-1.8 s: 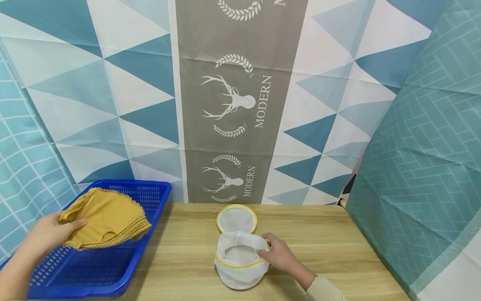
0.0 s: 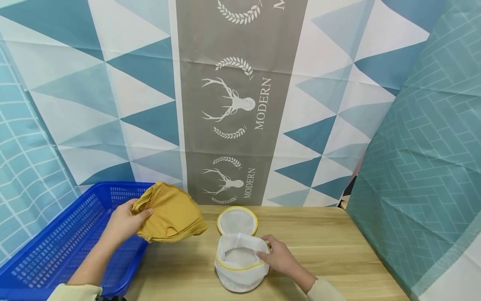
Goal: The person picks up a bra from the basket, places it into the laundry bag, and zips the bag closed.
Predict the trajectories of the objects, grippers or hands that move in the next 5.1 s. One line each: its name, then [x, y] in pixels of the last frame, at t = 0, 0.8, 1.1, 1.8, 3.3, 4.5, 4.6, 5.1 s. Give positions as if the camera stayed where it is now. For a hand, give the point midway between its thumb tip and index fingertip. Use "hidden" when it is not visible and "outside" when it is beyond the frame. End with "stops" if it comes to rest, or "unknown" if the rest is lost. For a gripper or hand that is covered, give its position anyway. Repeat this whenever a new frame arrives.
mustard yellow bra: [169, 214] [190, 217] [200, 218] [218, 224] [233, 234] [236, 239] [236, 239] [240, 243]
white mesh laundry bag with yellow trim: [241, 260] [241, 260] [241, 260] [242, 265] [241, 271] stops
left hand: [143, 209] [166, 211] [175, 212] [194, 216] [211, 224] [215, 226] [216, 225] [224, 226]

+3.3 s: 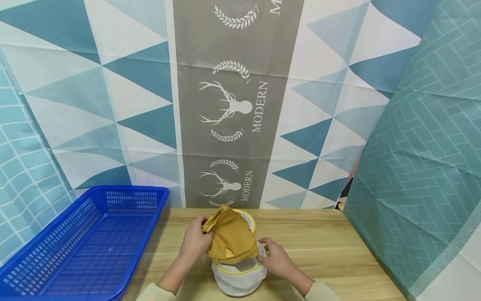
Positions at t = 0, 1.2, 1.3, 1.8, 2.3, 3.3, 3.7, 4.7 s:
mustard yellow bra: [231, 237] [234, 241] [234, 242] [238, 246] [241, 249] [242, 251] [242, 252] [237, 249]
left hand: [208, 227] [213, 228] [213, 228] [222, 229] [228, 233] [231, 235] [233, 237] [217, 228]

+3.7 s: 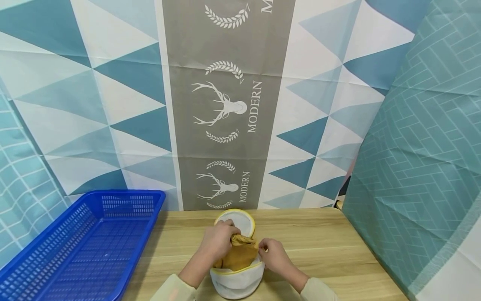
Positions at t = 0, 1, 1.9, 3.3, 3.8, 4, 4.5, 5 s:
left hand: [230, 240] [214, 230] [209, 244] [215, 242] [217, 243] [219, 242] [221, 248] [220, 253]
right hand: [253, 254] [255, 255] [254, 245] [248, 243] [244, 247] [243, 252] [245, 257] [243, 254]

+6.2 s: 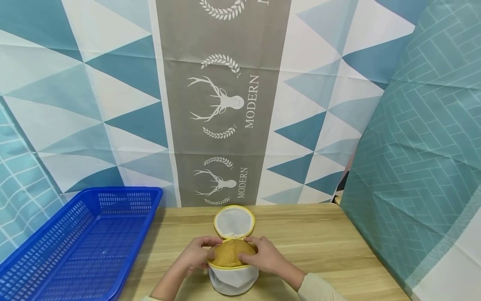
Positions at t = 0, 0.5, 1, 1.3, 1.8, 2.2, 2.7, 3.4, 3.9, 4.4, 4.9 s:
left hand: [214, 253] [213, 255] [217, 251] [227, 252] [222, 254] [226, 254] [226, 257] [228, 258] [217, 253] [211, 256] [209, 250]
right hand: [236, 251] [236, 254] [237, 257] [236, 257] [240, 255] [239, 256] [243, 253] [233, 253] [229, 259] stops

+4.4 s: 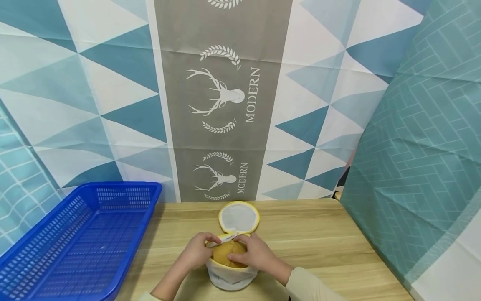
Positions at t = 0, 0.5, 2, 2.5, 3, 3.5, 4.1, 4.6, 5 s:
mustard yellow bra: [227, 253] [229, 249] [237, 250] [237, 248] [233, 249] hidden hidden hidden hidden
white mesh laundry bag with yellow trim: [232, 271] [231, 266] [235, 269] [238, 265] [234, 266] [232, 264] [231, 263] stops
left hand: [210, 252] [208, 246] [230, 255] [228, 256] [222, 254] [222, 251] [219, 242] [207, 227] [199, 223]
right hand: [225, 253] [228, 254] [241, 266] [244, 254] [251, 251] [250, 244] [244, 238] [250, 225] [253, 224]

